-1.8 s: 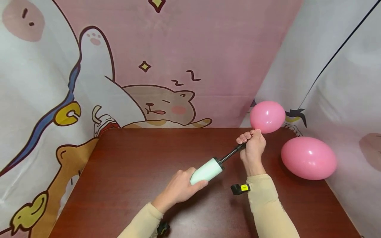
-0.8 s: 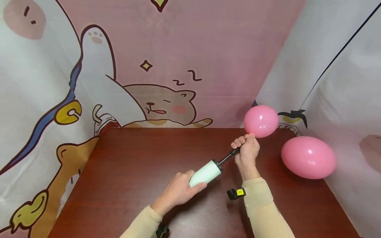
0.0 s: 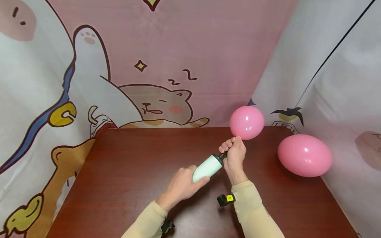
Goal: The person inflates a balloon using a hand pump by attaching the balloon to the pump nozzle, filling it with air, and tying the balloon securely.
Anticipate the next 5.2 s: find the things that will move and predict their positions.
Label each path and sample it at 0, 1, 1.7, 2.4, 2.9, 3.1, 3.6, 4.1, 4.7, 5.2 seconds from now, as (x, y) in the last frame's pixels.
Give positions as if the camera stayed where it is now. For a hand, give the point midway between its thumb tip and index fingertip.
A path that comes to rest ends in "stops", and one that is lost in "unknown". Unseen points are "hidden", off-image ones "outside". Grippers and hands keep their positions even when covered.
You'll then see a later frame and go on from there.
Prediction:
mint green hand pump: (208, 169) (206, 169) (204, 174) (208, 171) (208, 172) (210, 170) (206, 177) (208, 173) (205, 176) (204, 173)
pink balloon: (247, 122) (243, 121) (269, 117) (262, 116) (261, 120) (249, 121) (277, 113) (256, 121) (260, 112) (241, 116)
left hand: (208, 178) (206, 179) (202, 183) (208, 181) (208, 181) (211, 180) (205, 187) (209, 183) (205, 186) (205, 185)
right hand: (241, 138) (239, 139) (259, 132) (252, 132) (250, 135) (242, 139) (265, 131) (247, 138) (250, 131) (237, 137)

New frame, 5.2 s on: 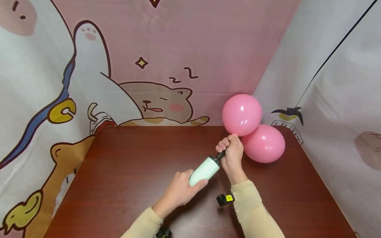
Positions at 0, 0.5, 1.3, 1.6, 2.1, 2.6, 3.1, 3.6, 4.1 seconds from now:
pink balloon: (242, 115) (261, 104) (250, 106) (274, 100) (263, 107) (267, 112) (274, 113) (262, 108) (281, 113)
right hand: (237, 135) (249, 126) (239, 132) (258, 125) (249, 132) (253, 133) (258, 133) (252, 134) (262, 134)

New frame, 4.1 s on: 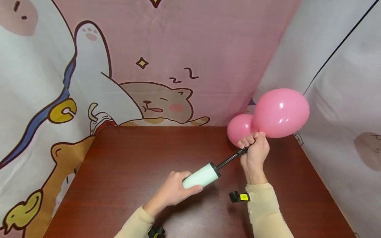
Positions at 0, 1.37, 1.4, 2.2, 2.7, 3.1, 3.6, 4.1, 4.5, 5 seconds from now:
mint green hand pump: (203, 177) (210, 170) (210, 170) (209, 173) (211, 171) (208, 176) (217, 170) (213, 175) (214, 170) (209, 176)
pink balloon: (281, 113) (258, 115) (259, 115) (273, 110) (271, 105) (287, 102) (275, 108) (303, 101) (276, 109) (294, 101)
left hand: (203, 187) (211, 181) (211, 181) (210, 182) (212, 181) (209, 186) (219, 180) (213, 185) (215, 180) (210, 186)
right hand: (262, 134) (247, 139) (247, 139) (255, 136) (258, 134) (272, 128) (257, 135) (275, 125) (255, 135) (275, 127)

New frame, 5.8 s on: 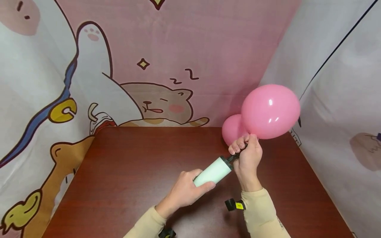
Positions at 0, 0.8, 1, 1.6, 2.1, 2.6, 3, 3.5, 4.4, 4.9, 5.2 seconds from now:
mint green hand pump: (214, 172) (211, 175) (212, 174) (203, 183) (212, 175) (204, 181) (208, 178) (209, 179) (212, 171) (204, 173) (210, 170)
pink balloon: (270, 112) (263, 111) (263, 115) (299, 103) (262, 113) (304, 106) (276, 112) (285, 106) (273, 111) (295, 110) (258, 112)
left hand: (215, 182) (213, 185) (215, 185) (204, 193) (214, 185) (204, 190) (210, 187) (209, 188) (213, 182) (204, 183) (212, 179)
right hand: (253, 136) (249, 140) (250, 141) (280, 128) (250, 140) (276, 129) (256, 138) (267, 133) (257, 136) (273, 133) (250, 138)

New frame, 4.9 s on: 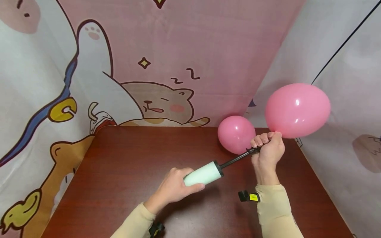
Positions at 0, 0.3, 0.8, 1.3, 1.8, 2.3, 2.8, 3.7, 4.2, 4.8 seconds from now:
mint green hand pump: (205, 174) (211, 170) (207, 175) (207, 173) (207, 174) (204, 180) (204, 179) (192, 188) (176, 184) (160, 170)
pink balloon: (298, 110) (260, 112) (299, 107) (264, 114) (256, 112) (257, 116) (245, 114) (253, 109) (246, 115) (240, 120)
left hand: (206, 184) (213, 180) (206, 185) (207, 182) (213, 175) (220, 174) (220, 174) (207, 181) (191, 175) (173, 161)
right hand: (275, 133) (252, 139) (270, 132) (249, 140) (246, 141) (237, 144) (236, 143) (248, 137) (244, 145) (240, 151)

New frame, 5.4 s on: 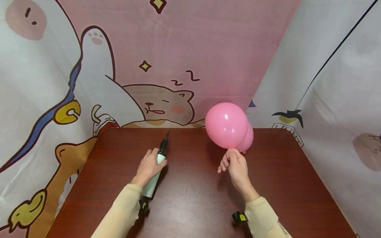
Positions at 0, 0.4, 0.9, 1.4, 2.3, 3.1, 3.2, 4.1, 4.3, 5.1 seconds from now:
pink balloon: (226, 126) (217, 128) (210, 131) (208, 131) (214, 129) (220, 126) (224, 132) (225, 134) (226, 130) (223, 130)
left hand: (167, 156) (165, 154) (165, 150) (190, 156) (216, 159) (204, 169) (205, 167) (211, 160) (208, 165) (194, 167)
right hand: (233, 155) (226, 157) (220, 158) (215, 158) (211, 155) (217, 151) (213, 153) (209, 155) (214, 152) (218, 149)

